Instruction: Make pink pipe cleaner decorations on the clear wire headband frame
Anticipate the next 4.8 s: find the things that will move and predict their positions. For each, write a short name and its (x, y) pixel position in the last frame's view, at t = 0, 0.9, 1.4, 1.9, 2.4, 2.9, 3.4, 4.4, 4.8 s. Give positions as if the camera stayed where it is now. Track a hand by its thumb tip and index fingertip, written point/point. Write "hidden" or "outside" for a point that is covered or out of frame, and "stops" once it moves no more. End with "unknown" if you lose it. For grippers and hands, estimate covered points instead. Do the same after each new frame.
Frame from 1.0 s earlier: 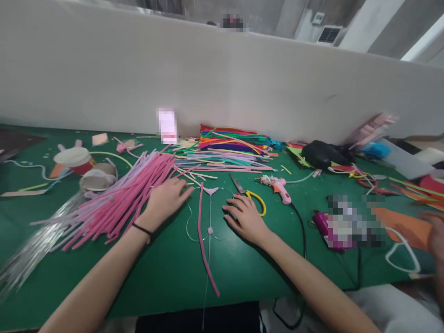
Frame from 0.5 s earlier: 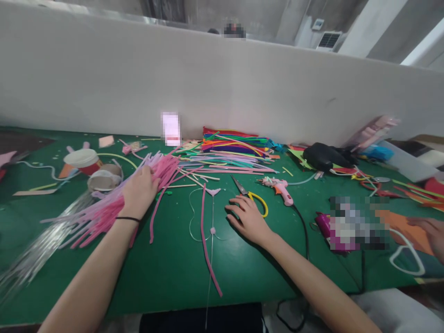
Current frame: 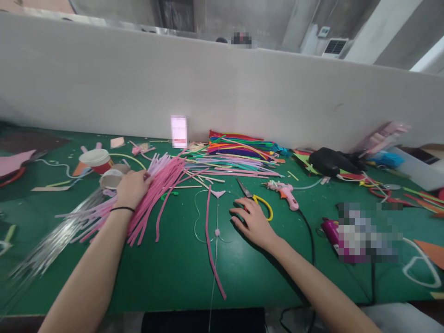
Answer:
clear wire headband frame with pink decorations: (217, 230) (217, 230) (217, 230) (217, 230) (217, 230) (217, 230) (221, 233) (224, 236) (226, 237)
light pink pipe cleaner: hidden (168, 153) (253, 183) (260, 183) (273, 184) (268, 184) (267, 182) (253, 192) (246, 193)
dark pink pipe cleaner: (209, 245) (209, 245) (209, 245) (209, 245) (204, 246) (177, 207) (175, 199) stops
left hand: (153, 177)/(148, 178) (166, 171)/(170, 159) (208, 193)/(205, 197) (210, 194)/(207, 201) (211, 201)/(209, 205) (182, 178)/(180, 174) (212, 202)/(211, 201) (206, 202)/(209, 205) (207, 201)/(209, 204)
right hand: (235, 219)/(231, 212) (201, 188)/(197, 183) (271, 176)/(263, 178) (248, 184)/(245, 182) (247, 186)/(244, 190) (242, 188)/(238, 193) (239, 193)/(238, 198) (231, 203)/(229, 203) (228, 206)/(226, 207)

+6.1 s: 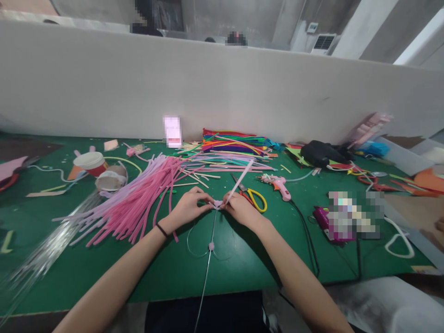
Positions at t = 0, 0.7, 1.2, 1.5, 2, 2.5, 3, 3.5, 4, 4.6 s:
clear wire headband frame with pink decorations: (211, 245) (210, 246) (210, 247) (211, 247) (209, 247) (208, 245) (210, 246) (209, 243) (211, 243) (215, 235)
light pink pipe cleaner: (239, 181) (239, 193) (240, 195) (228, 171) (227, 172) (224, 170) (217, 170) (228, 168) (175, 213) (170, 198)
left hand: (213, 206)/(215, 204) (215, 207)/(218, 207) (216, 205)/(214, 207) (215, 203)/(213, 206) (213, 203)/(212, 204) (211, 206)/(210, 203) (213, 205)/(215, 207) (213, 205)/(215, 206) (214, 204)/(214, 204) (209, 199)/(208, 198)
right hand: (222, 206)/(220, 206) (223, 207)/(221, 208) (218, 209)/(216, 209) (218, 207)/(217, 207) (217, 206)/(216, 206) (215, 206)/(215, 206) (216, 205)/(215, 206) (218, 200)/(212, 200) (213, 205)/(211, 205) (221, 194)/(222, 198)

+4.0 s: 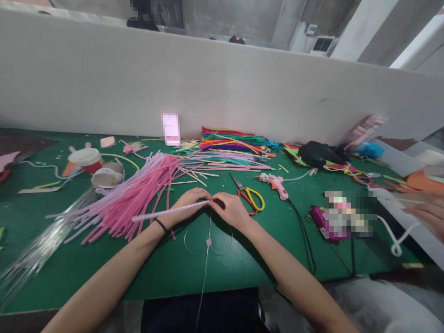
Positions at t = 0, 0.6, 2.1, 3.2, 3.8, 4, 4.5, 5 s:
clear wire headband frame with pink decorations: (209, 240) (212, 233) (217, 230) (215, 238) (217, 236) (215, 234) (218, 235) (216, 232)
light pink pipe cleaner: (172, 211) (168, 195) (170, 177) (175, 203) (160, 202) (158, 191) (167, 192) (163, 239)
left hand: (211, 203)/(212, 202) (207, 197)/(206, 197) (205, 186)/(202, 186) (215, 199)/(217, 199) (215, 199)/(216, 199) (213, 196)/(214, 197) (215, 198)/(216, 198) (214, 200)/(215, 196)
right hand: (211, 204)/(209, 203) (219, 193)/(220, 196) (217, 196)/(216, 185) (215, 202)/(215, 199) (216, 200)/(214, 198) (215, 201)/(215, 198) (219, 196)/(216, 195) (217, 197)/(215, 196)

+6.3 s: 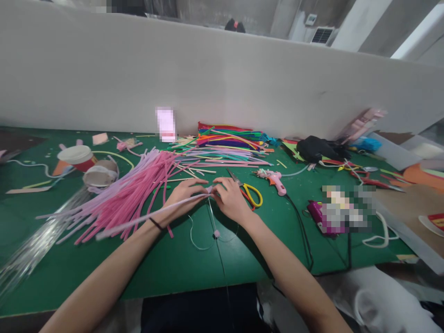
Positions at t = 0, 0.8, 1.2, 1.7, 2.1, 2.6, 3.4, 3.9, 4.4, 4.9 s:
clear wire headband frame with pink decorations: (216, 232) (219, 233) (222, 228) (215, 231) (215, 235) (219, 233) (216, 216) (212, 220) (219, 219) (210, 229)
light pink pipe cleaner: (154, 215) (152, 221) (149, 221) (146, 211) (146, 222) (160, 195) (153, 220) (161, 222) (164, 208) (161, 216)
left hand: (208, 197)/(209, 195) (209, 200)/(211, 202) (208, 195)/(206, 198) (210, 195)/(209, 186) (207, 196)/(207, 190) (196, 199)/(209, 186) (202, 176)/(199, 178) (201, 179)/(200, 186) (205, 180)/(200, 187) (206, 188)/(196, 194)
right hand: (213, 194)/(211, 193) (216, 197)/(214, 196) (215, 193)/(216, 193) (214, 194)/(213, 183) (213, 195)/(212, 184) (215, 192)/(216, 180) (214, 158)/(211, 163) (204, 167)/(204, 173) (203, 169)/(205, 174) (202, 168)/(204, 180)

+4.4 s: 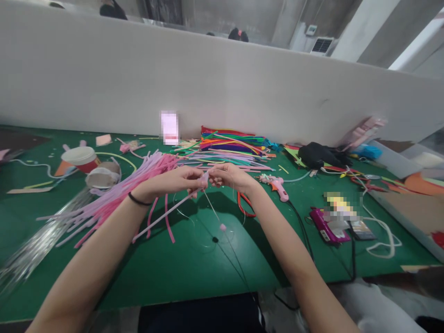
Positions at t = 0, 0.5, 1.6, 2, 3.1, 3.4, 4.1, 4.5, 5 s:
clear wire headband frame with pink decorations: (222, 225) (213, 234) (209, 232) (210, 230) (216, 228) (213, 229) (213, 235) (214, 235) (215, 238)
light pink pipe cleaner: (168, 212) (164, 220) (153, 234) (156, 231) (162, 235) (159, 233) (156, 237) (153, 239) (151, 247)
right hand: (207, 173)/(209, 178) (206, 172)/(208, 184) (205, 178)/(206, 183) (206, 178)/(206, 181) (207, 178)/(209, 180) (207, 176)/(206, 180) (207, 180)/(210, 185) (208, 181)/(212, 186) (209, 183)/(213, 188)

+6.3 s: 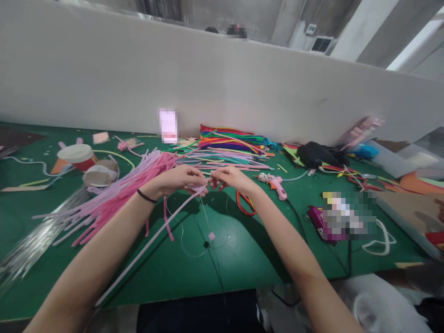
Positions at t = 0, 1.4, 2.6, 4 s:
clear wire headband frame with pink decorations: (211, 234) (212, 228) (205, 200) (199, 204)
light pink pipe cleaner: (150, 240) (158, 224) (154, 158) (167, 156)
left hand: (209, 183)/(207, 187) (209, 182)/(207, 188) (184, 161)/(190, 152) (137, 138)/(142, 126)
right hand: (208, 175)/(209, 183) (212, 175)/(216, 180) (225, 159)/(224, 164) (220, 163)/(221, 168)

